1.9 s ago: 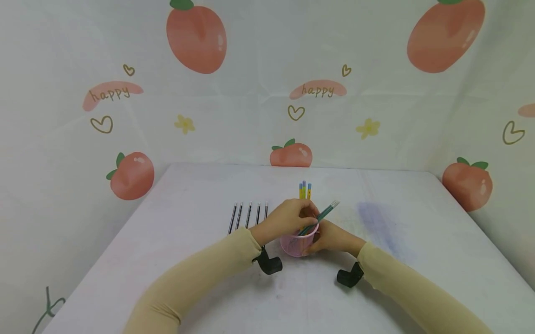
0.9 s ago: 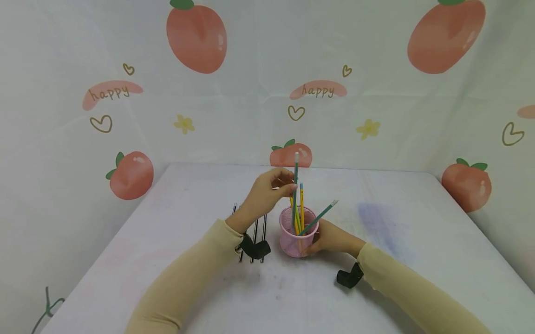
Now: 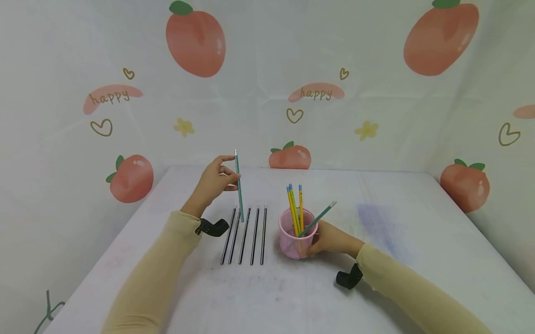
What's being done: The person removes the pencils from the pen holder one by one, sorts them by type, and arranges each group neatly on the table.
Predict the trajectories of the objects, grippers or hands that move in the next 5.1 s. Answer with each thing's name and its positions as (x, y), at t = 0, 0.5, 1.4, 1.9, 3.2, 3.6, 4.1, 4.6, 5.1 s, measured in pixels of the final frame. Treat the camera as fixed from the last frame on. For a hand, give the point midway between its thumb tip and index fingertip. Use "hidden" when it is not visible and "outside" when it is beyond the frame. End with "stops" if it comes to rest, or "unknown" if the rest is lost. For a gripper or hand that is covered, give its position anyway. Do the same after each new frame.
teal pencil: (239, 186) (228, 214) (220, 235) stops
left hand: (235, 166) (225, 194) (223, 217) (225, 216) (225, 216) (228, 199) (265, 182) (302, 206) (314, 223)

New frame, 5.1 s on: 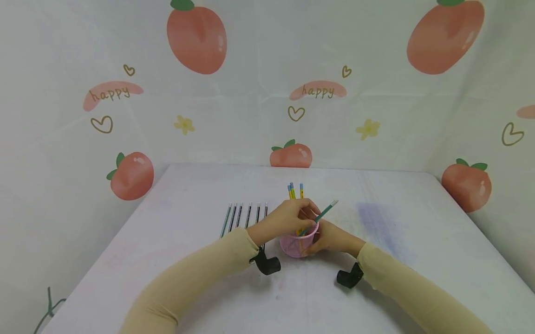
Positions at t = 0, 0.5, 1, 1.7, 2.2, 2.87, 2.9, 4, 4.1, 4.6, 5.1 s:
teal pencil: (318, 219) (319, 222) (295, 196) (243, 177) (226, 208) (213, 231) stops
left hand: (315, 222) (317, 225) (297, 185) (238, 162) (224, 188) (218, 211) stops

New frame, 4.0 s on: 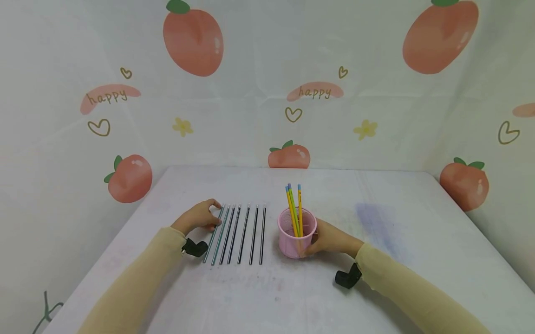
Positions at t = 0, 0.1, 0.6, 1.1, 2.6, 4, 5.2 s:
left hand: (217, 216) (217, 216) (217, 216) (217, 216) (261, 183) (289, 209) (291, 232)

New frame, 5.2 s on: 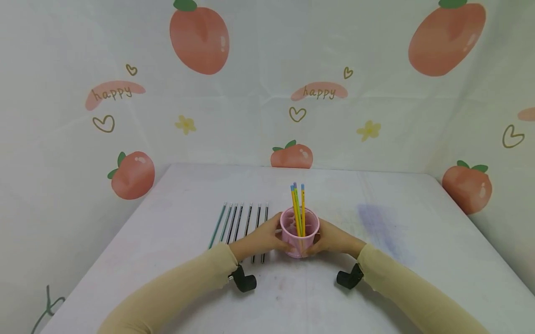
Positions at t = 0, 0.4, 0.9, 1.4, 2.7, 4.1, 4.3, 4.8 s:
yellow pencil with blue eraser: (303, 215) (303, 215) (303, 215) (303, 215) (303, 215) (329, 176) (337, 178) (332, 215)
right hand: (296, 236) (296, 237) (297, 237) (298, 236) (300, 196) (332, 157) (339, 157) (328, 194)

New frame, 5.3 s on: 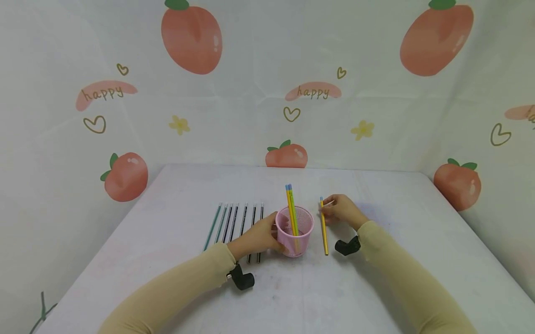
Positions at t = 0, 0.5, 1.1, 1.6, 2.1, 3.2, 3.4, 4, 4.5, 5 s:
yellow pencil with blue eraser: (293, 216) (293, 216) (293, 216) (293, 216) (293, 216) (293, 216) (292, 216) (285, 219) (280, 224) (290, 209)
right hand: (319, 210) (319, 212) (318, 213) (318, 211) (317, 188) (287, 198) (287, 198) (279, 206) (275, 223) (284, 203)

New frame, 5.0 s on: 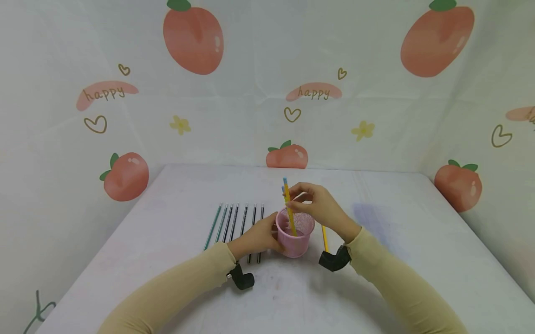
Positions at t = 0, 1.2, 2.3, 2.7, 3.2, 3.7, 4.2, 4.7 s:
yellow pencil with blue eraser: (290, 210) (333, 212) (333, 229) stops
right hand: (284, 203) (330, 192) (326, 214) (326, 214) (326, 214) (327, 211) (314, 181) (288, 189)

